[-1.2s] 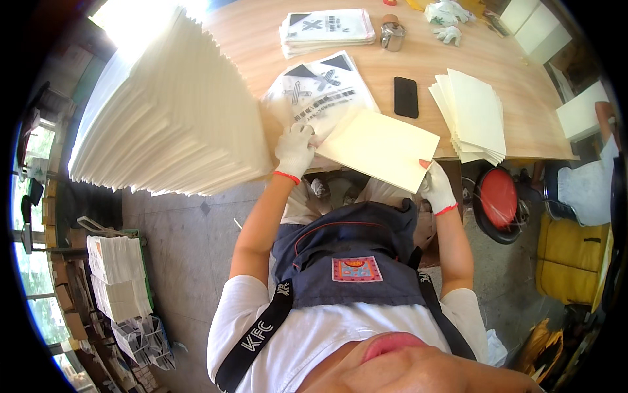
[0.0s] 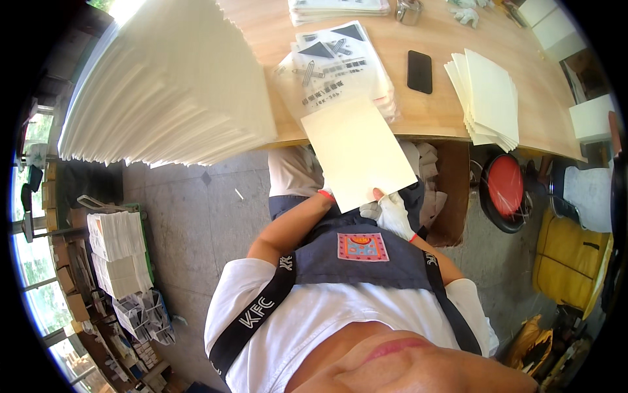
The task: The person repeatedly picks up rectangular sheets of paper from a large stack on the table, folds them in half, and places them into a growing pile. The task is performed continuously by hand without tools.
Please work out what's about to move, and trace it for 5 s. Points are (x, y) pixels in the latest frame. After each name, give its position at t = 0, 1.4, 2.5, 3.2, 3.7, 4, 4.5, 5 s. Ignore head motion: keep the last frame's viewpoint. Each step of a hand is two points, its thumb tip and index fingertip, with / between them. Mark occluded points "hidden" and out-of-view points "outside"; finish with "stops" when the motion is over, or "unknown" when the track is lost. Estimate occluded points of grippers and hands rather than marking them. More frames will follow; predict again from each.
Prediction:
cream paper sheet: (357, 152) (359, 147) (357, 102) (350, 102) (351, 105) (347, 101) (337, 118) (337, 95)
clear printed plastic bag: (322, 96) (343, 100) (356, 102) (350, 106) (352, 109) (348, 105) (336, 117) (336, 96)
left hand: (342, 148)/(355, 144) (330, 153)/(341, 148) (354, 163)/(360, 163) (322, 160)/(329, 160) (317, 160)/(319, 155) (324, 158)/(325, 154) (305, 152)/(301, 155) (308, 135)/(302, 132)
right hand: (377, 188)/(373, 183) (375, 185)/(371, 182) (372, 142)/(369, 141) (335, 162)/(337, 157) (450, 185)/(453, 183) (400, 147)/(398, 138) (381, 144)/(383, 145) (382, 136)/(375, 131)

